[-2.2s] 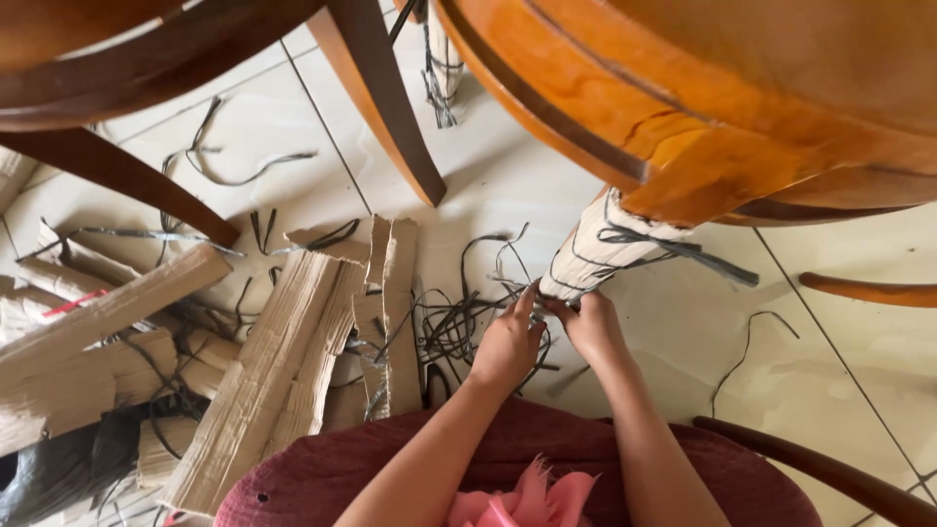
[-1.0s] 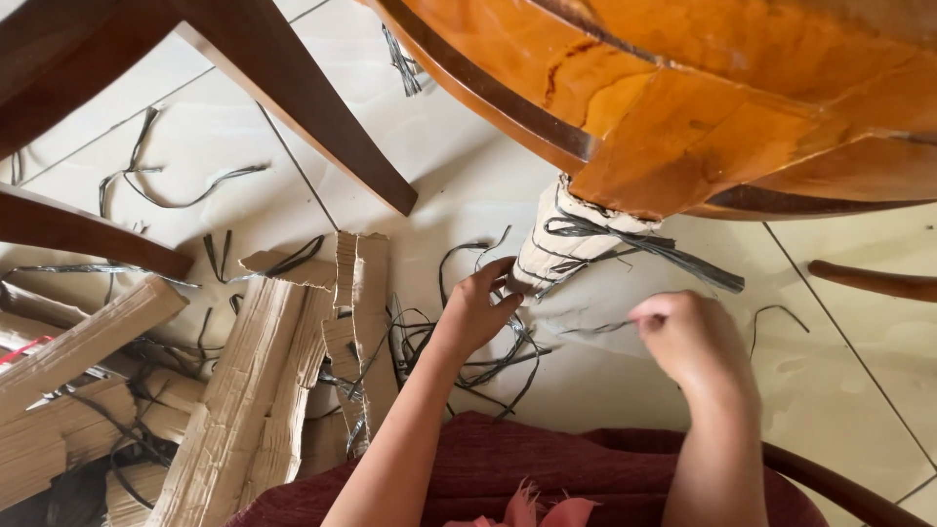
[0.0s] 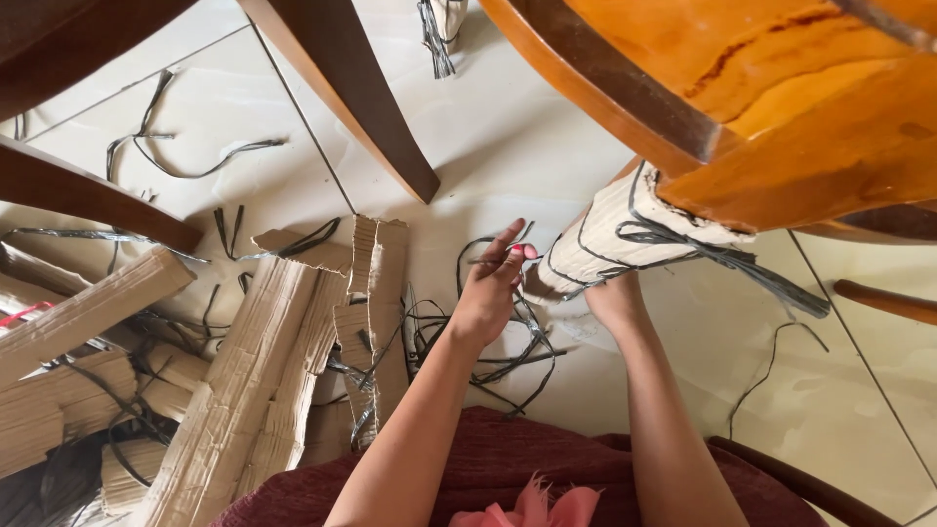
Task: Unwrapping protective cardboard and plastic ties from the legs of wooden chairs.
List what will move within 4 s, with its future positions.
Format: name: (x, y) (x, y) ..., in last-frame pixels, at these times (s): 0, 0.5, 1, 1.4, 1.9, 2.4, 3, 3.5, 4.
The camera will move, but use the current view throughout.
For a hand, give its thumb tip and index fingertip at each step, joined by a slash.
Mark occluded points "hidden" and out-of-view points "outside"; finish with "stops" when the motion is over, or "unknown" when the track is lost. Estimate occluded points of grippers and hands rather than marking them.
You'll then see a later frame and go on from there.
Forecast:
black plastic tie: (556, 290) (557, 296) (555, 320) (551, 315) (566, 315) (559, 315) (574, 312) (570, 316) (563, 307)
left hand: (518, 246)/(519, 224) (516, 290)/(525, 312) (553, 325)/(549, 324) (551, 328)/(560, 316) (566, 339)/(562, 341) (585, 385)/(583, 367) (563, 313)/(562, 308) (565, 320)/(570, 312) (565, 311)/(558, 318)
right hand: (589, 258)/(582, 260) (590, 287)/(586, 288) (566, 347)/(561, 352) (554, 345)/(549, 348) (590, 313)/(586, 348) (563, 306)/(564, 334) (587, 336)/(582, 363) (561, 352)/(567, 370) (568, 319)/(570, 313)

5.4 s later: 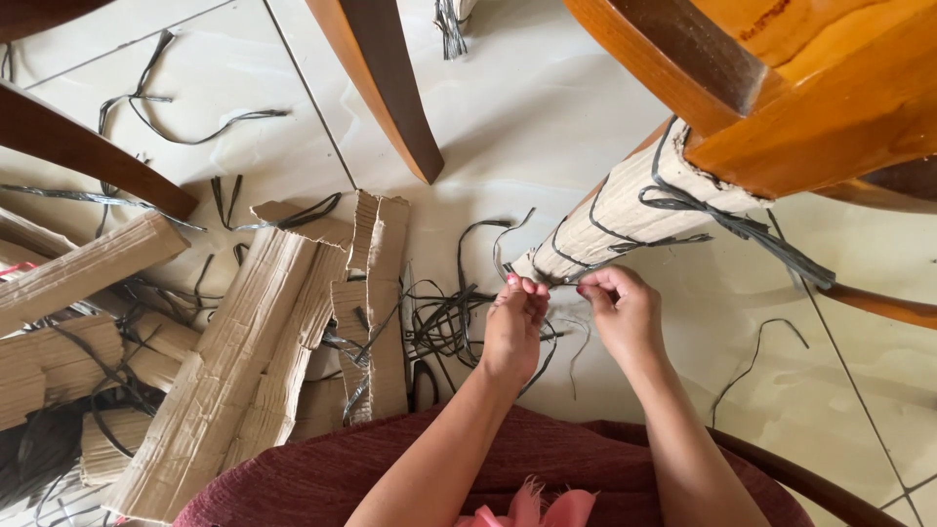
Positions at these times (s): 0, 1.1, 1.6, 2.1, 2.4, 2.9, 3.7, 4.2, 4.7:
black plastic tie: (556, 284) (574, 287) (586, 291) (586, 275) (580, 273) (570, 275) stops
left hand: (509, 275)/(531, 288) (570, 284)/(564, 283) (571, 288)/(562, 286) (568, 285)/(562, 284) (570, 288)/(566, 284) (557, 292)/(556, 284) (561, 297)/(562, 283) (559, 299)/(562, 285) (553, 304)/(559, 286)
right hand: (586, 284)/(583, 280) (594, 297)/(587, 292) (581, 320)/(574, 325) (581, 298)/(579, 289) (579, 289)/(578, 278) (565, 288)/(569, 284) (564, 288)/(568, 286) (575, 291)/(572, 284) (574, 287)/(571, 280)

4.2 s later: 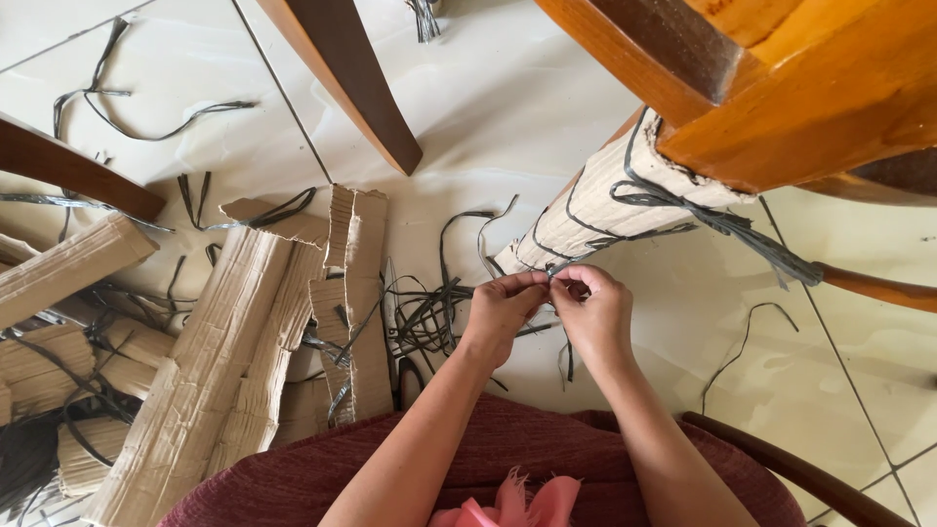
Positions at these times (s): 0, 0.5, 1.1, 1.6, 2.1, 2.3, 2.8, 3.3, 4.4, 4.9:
round-seat wooden chair: (776, 81) (776, 81) (776, 81) (776, 81) (776, 81) (776, 81) (776, 81) (776, 81) outside outside
black plastic tie: (550, 272) (553, 283) (561, 280) (545, 275) (554, 278) (450, 394) stops
black plastic tie: (567, 348) (567, 348) (567, 348) (567, 348) (567, 348) (558, 316) (622, 351) hidden hidden hidden
left hand: (545, 290)/(548, 276) (540, 296)/(545, 277) (538, 296)/(544, 280) (525, 293)/(537, 283) (517, 289)/(529, 281) (481, 284)/(497, 269) (502, 279)/(506, 260) (642, 353)/(625, 229) (598, 378)/(612, 254) (535, 319)/(552, 181)
right hand: (561, 282)/(558, 275) (560, 279)/(557, 271) (555, 278)/(560, 270) (572, 264)/(568, 268) (573, 265)/(568, 263) (561, 294)/(559, 291) (598, 308)/(590, 311) (793, 264)/(798, 244) outside (908, 314)/(902, 356)

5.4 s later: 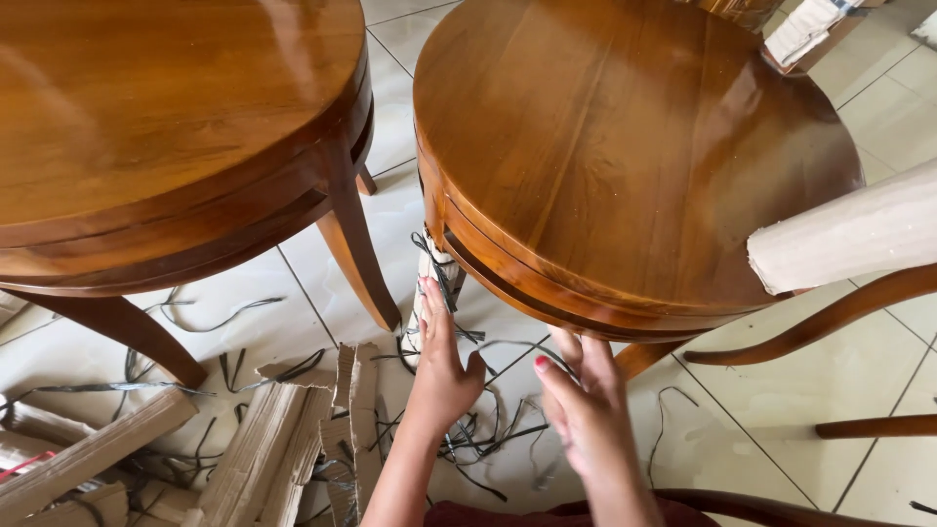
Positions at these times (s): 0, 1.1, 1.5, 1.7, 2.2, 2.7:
round-seat wooden chair: (630, 168) (613, 190) (614, 149) (619, 135) (592, 150) (593, 156)
black plastic tie: (534, 351) (578, 425) (577, 424) (575, 415) (557, 427) (512, 426)
left hand: (472, 357)/(433, 282) (535, 396)/(575, 331) (545, 368)/(570, 291) (533, 345)/(554, 273) (479, 339)/(496, 265) (447, 345)/(462, 266)
right hand: (544, 366)/(554, 328) (583, 382)/(602, 384) (578, 369)/(597, 373) (571, 362)/(587, 363) (529, 376)/(548, 378) (508, 389)/(530, 388)

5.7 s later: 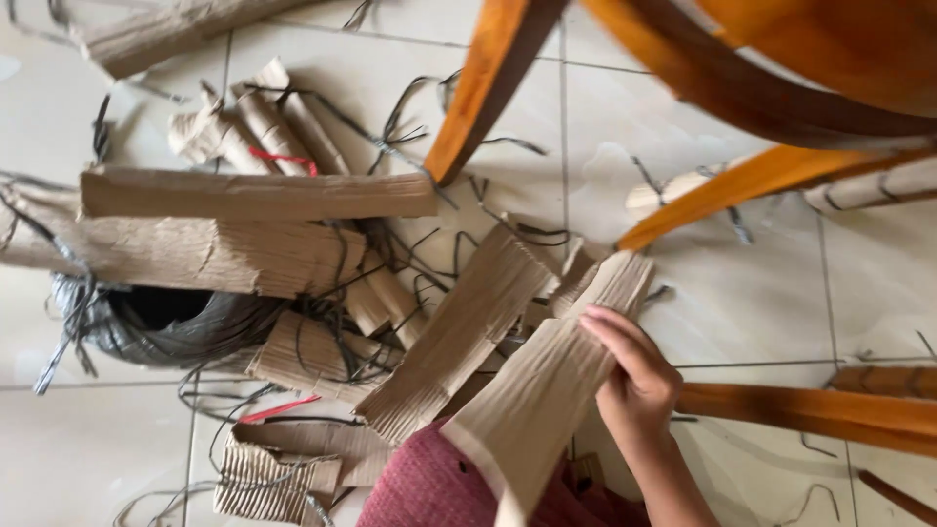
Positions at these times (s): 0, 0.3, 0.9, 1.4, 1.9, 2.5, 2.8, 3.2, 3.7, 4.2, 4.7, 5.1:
corrugated cardboard strip: (549, 381) (760, 406) (811, 489) (864, 466) (861, 463) (838, 432) (828, 424) (851, 426) (829, 425) (818, 420) (800, 417) (752, 399)
black plastic tie: hidden (659, 474) outside outside outside outside outside (845, 520) (860, 490) (860, 492) (853, 481) (845, 464)
right hand: (601, 342)/(585, 323) (691, 403)/(742, 390) outside/(854, 516) (890, 493)/(918, 491) (882, 481)/(896, 483) (863, 462)/(934, 476) outside outside (923, 457)/(924, 459) (931, 459)/(931, 458) (838, 426)/(829, 431) (839, 405)/(834, 410)

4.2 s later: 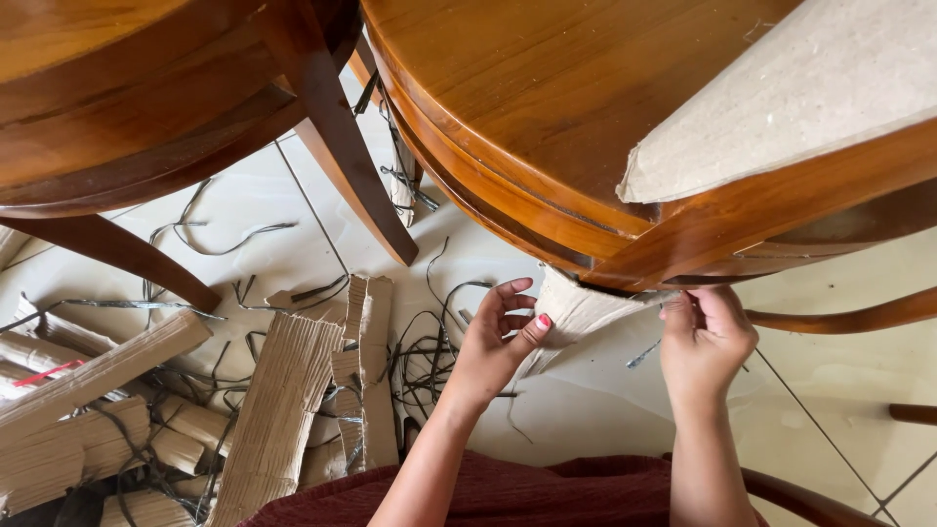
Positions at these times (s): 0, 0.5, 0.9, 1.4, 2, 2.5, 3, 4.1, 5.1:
corrugated cardboard strip: (578, 310) (580, 314) (576, 313) (577, 313) (571, 315) (572, 319) (571, 317) (593, 308) (598, 293)
black plastic tie: (647, 351) (632, 346) (635, 332) (643, 339) (651, 334) (619, 347) (637, 305) (617, 323) (657, 326)
left hand: (549, 319)/(526, 285) (552, 319)/(525, 267) (548, 319)/(533, 245) (530, 241)/(534, 254) (534, 298)/(532, 299) (545, 286)/(548, 257) (517, 278)/(518, 275) (596, 343)/(602, 346) (616, 331)/(643, 325)
right hand: (683, 287)/(676, 288) (629, 299)/(616, 309) (638, 275)/(630, 283) (645, 270)/(639, 277) (638, 295)/(653, 309) (610, 299)/(629, 322) (662, 300)/(657, 301) (643, 316)/(646, 325) (653, 389)/(649, 380)

